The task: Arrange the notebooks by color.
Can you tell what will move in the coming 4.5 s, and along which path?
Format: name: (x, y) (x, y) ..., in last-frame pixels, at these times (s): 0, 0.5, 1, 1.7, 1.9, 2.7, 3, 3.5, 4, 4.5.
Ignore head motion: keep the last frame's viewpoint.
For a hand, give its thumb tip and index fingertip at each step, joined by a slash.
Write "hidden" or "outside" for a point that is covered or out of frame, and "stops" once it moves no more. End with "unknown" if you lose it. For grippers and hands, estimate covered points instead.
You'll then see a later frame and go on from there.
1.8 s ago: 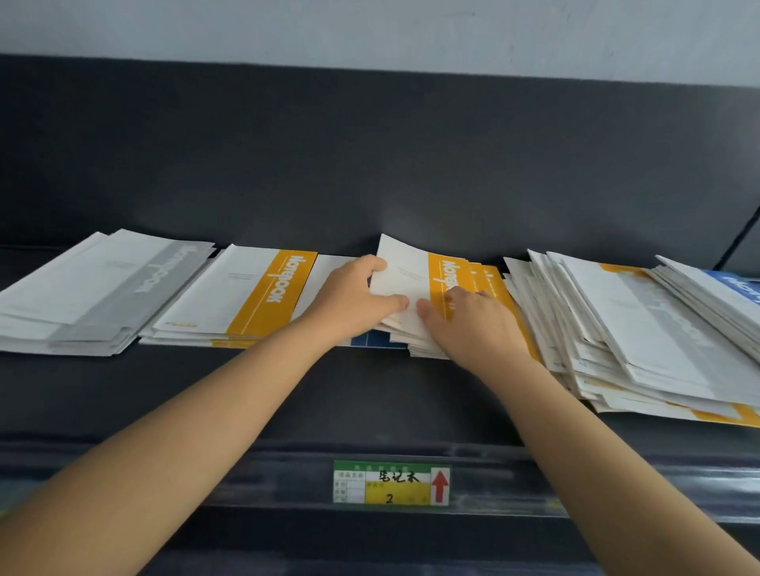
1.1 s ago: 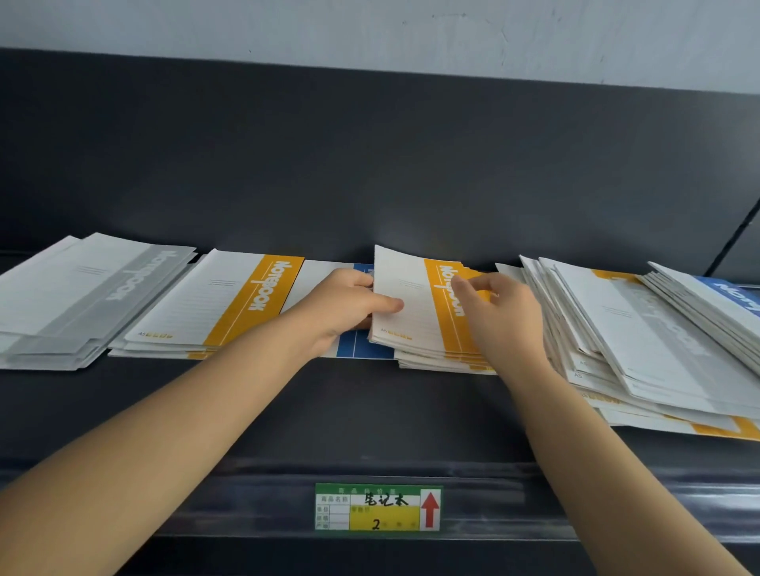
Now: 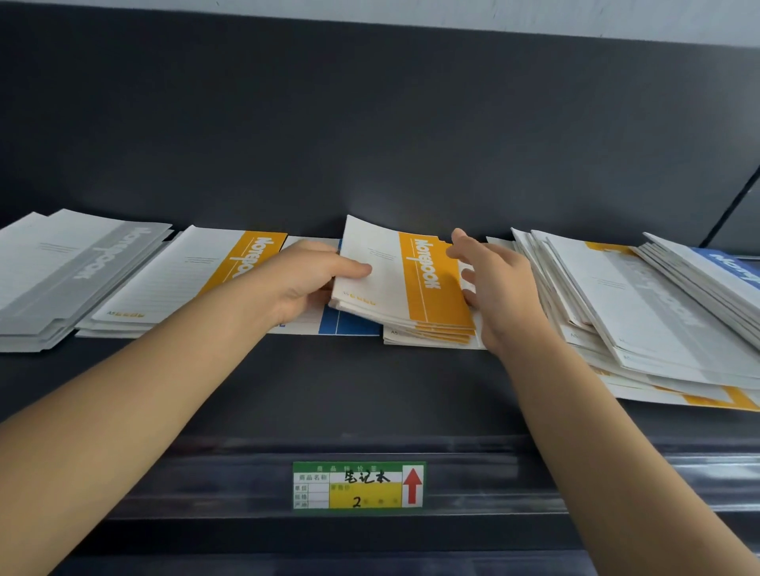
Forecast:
bunch of yellow-striped notebooks: (404, 279) (394, 259) (284, 253) (203, 279) (218, 299) (201, 273) stops
bunch of gray-striped notebooks: (430, 341) (430, 341) (430, 341) (430, 341) (430, 341) (431, 272) (427, 273) (440, 302) (446, 291) (440, 290)
left hand: (371, 271)/(374, 263) (369, 262)/(377, 249) (254, 243)/(253, 219) (181, 260)/(164, 232) (237, 242)/(219, 218) (416, 283)/(403, 255) (408, 275)/(398, 247) (454, 237)/(444, 226) (417, 267)/(406, 264) (414, 259)/(410, 259)
right hand: (454, 231)/(444, 248) (439, 250)/(460, 241) (337, 247)/(338, 216) (227, 265)/(246, 244) (268, 254)/(293, 240) (423, 273)/(461, 275) (421, 265)/(456, 280) (382, 266)/(418, 277) (488, 248)/(506, 282) (405, 305)/(431, 290)

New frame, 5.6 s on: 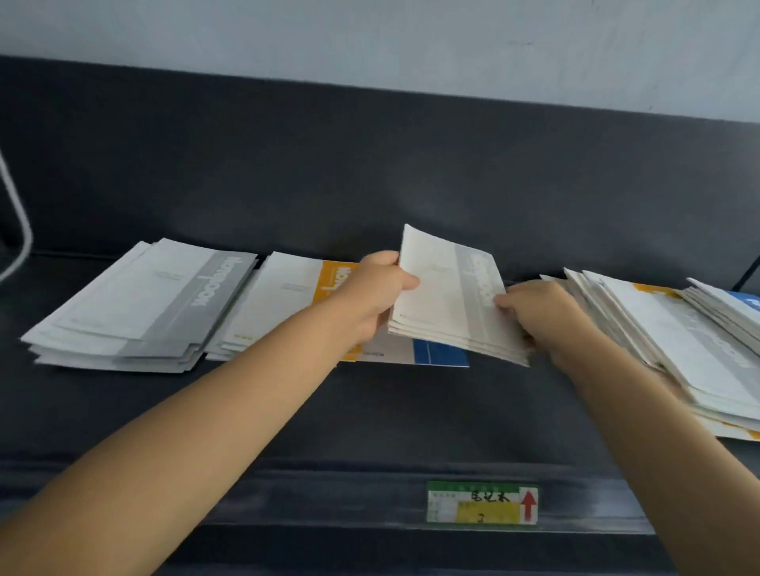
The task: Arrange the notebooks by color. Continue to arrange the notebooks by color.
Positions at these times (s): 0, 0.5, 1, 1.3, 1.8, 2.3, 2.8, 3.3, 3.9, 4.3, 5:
bunch of gray-striped notebooks: (451, 293) (213, 274) (211, 302) (194, 283) stops
stack of mixed-color notebooks: (730, 315) (730, 315) (730, 315) (730, 315) (730, 315) (730, 315) outside outside outside (727, 374) (697, 365)
blue-striped notebook: (736, 303) (736, 303) (736, 303) (736, 303) (736, 303) (736, 303) outside outside outside (716, 318) (656, 285)
yellow-striped notebook: hidden hidden hidden hidden hidden hidden hidden hidden outside (732, 393) (710, 343)
left hand: (413, 284)/(422, 269) (138, 256)/(151, 253) (154, 265)/(159, 242) (266, 282)/(256, 260) (563, 320)/(514, 289) (716, 330)/(647, 300) outside/(744, 313) outside outside (663, 307)/(632, 288) (623, 278)/(612, 262)
right hand: (499, 301)/(501, 309) (231, 267)/(231, 253) (223, 283)/(233, 287) (308, 283)/(330, 275) (608, 315)/(623, 307) outside outside outside outside (690, 321)/(738, 336) (642, 296)/(650, 302)

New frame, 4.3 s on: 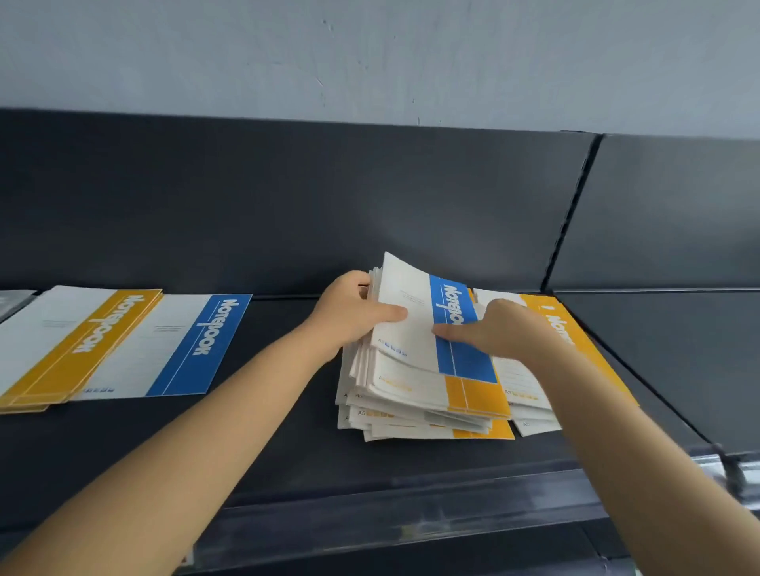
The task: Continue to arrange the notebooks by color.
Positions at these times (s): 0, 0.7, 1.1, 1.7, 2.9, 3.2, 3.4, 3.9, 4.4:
blue-striped notebook: (172, 342) (172, 342) (172, 342) (171, 395) (144, 401) (137, 403) hidden hidden hidden
blue-striped notebook: (427, 318) (387, 290) (219, 291) (163, 338) (193, 351) stops
yellow-striped notebook: (439, 392) (424, 344) (424, 344) (424, 344) (424, 344) (424, 343) (427, 342) (323, 290) (95, 299)
left hand: (403, 311)/(387, 294) (360, 285)/(359, 271) (194, 284)/(205, 276) (177, 343)/(173, 321) (262, 320)/(260, 294) (388, 321)/(371, 301) (406, 337)/(378, 309) (284, 297)/(289, 251) (31, 309)/(50, 259)
right hand: (434, 321)/(482, 332) (379, 302)/(415, 305) (228, 315)/(270, 279) (193, 322)/(208, 321) (294, 276)/(326, 269) (432, 313)/(475, 326) (430, 324)/(474, 342) (345, 283)/(365, 283) (105, 316)/(135, 308)

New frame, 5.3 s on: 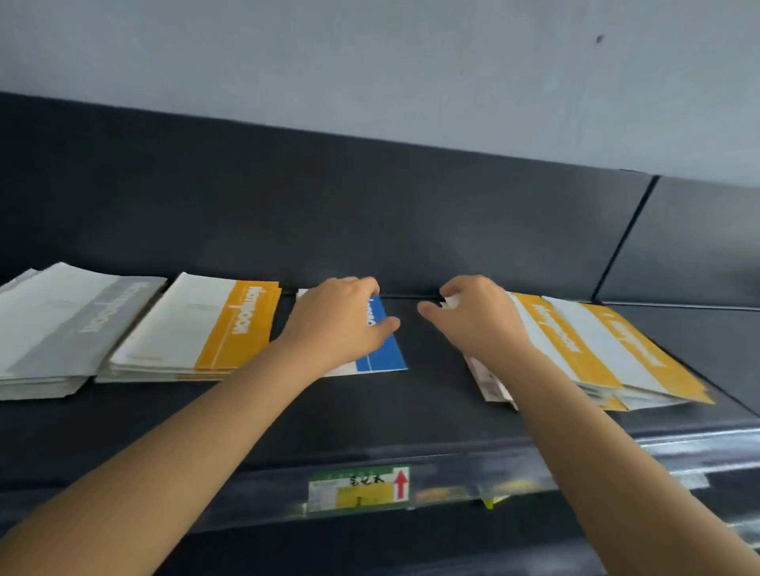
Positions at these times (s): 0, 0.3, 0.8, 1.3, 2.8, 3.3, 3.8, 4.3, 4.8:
yellow-striped notebook: (540, 336) (556, 337) (521, 323) (454, 287) (214, 319) stops
bunch of blue-striped notebooks: hidden hidden (520, 330) (520, 330) (514, 335) (470, 322) (373, 297) (348, 334) (346, 334)
left hand: (401, 311)/(379, 284) (553, 326)/(504, 322) (507, 314)/(480, 288) (431, 292)/(433, 284) (502, 305)/(481, 304) (465, 303)/(464, 301) (351, 281)/(349, 278) (357, 311)/(339, 284) (492, 313)/(471, 300)
right hand: (422, 299)/(443, 294) (557, 329)/(596, 351) (538, 313)/(545, 333) (478, 294)/(495, 309) (515, 317)/(543, 328) (485, 279)/(505, 287) (405, 279)/(432, 256) (368, 305)/(381, 295) (545, 327)/(556, 338)

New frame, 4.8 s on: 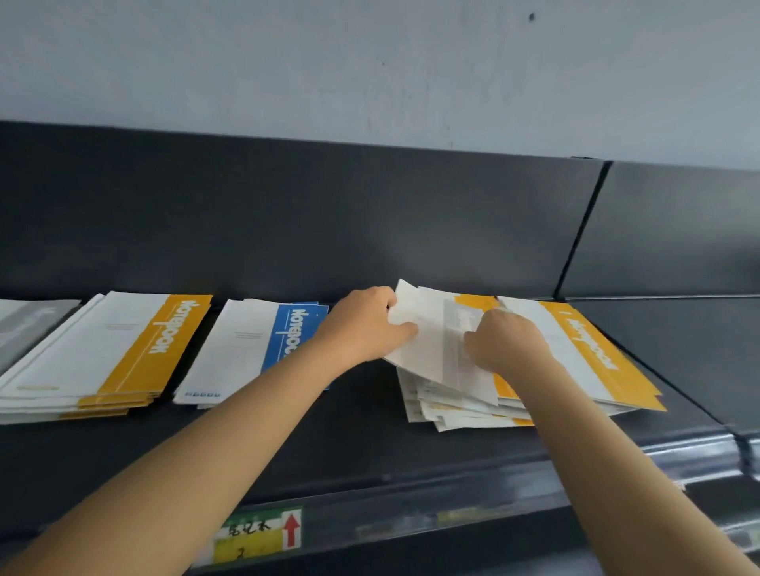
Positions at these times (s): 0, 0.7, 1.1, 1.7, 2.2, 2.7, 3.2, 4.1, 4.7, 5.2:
gray-striped notebook: (442, 338) (350, 290) (115, 317) (23, 350) outside stops
bunch of yellow-striped notebooks: (477, 309) (477, 309) (477, 309) (477, 309) (477, 309) (475, 346) (431, 332) (191, 325) (68, 351) (103, 398)
yellow-striped notebook: hidden hidden hidden hidden (421, 343) (479, 342) (430, 331) (200, 317) (205, 297) (135, 344)
left hand: (417, 324)/(399, 310) (314, 284)/(325, 274) (8, 326)/(13, 311) outside (227, 306)/(216, 274) (458, 334)/(423, 313) (417, 326)/(378, 292) (142, 306)/(149, 260) (32, 337)/(48, 301) (68, 313)/(77, 303)
right hand: (480, 335)/(489, 347) (386, 284)/(413, 287) (103, 327)/(137, 284) outside/(20, 311) (257, 320)/(270, 297) (484, 312)/(512, 318) (436, 315)/(448, 308) (264, 315)/(268, 309) (249, 292)/(243, 260) (181, 334)/(177, 324)

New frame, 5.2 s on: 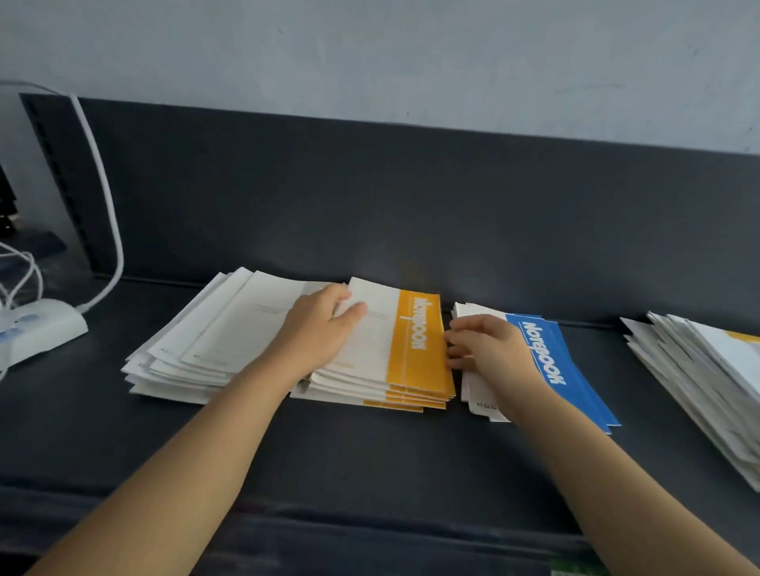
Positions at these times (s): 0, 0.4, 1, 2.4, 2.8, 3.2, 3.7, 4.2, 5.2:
yellow-striped notebook: (386, 336) (386, 340) (410, 337) (366, 328) stops
pair of gray-striped notebooks: (734, 362) (734, 362) (734, 362) (622, 329) (601, 321) (513, 305) (461, 298) (454, 306) (288, 324)
left hand: (362, 302)/(354, 291) (365, 325)/(351, 290) (451, 321)/(408, 279) (689, 340)/(685, 341) (681, 360)/(664, 320) (543, 352)/(531, 291) (435, 341)/(429, 297) (435, 330)/(427, 313) (326, 307)/(301, 288)
right hand: (451, 336)/(445, 325) (440, 330)/(436, 323) (461, 318)/(469, 296) outside (754, 351)/(735, 339) (616, 319)/(603, 306) (507, 325)/(523, 308) (486, 306)/(514, 285) (365, 308)/(370, 298)

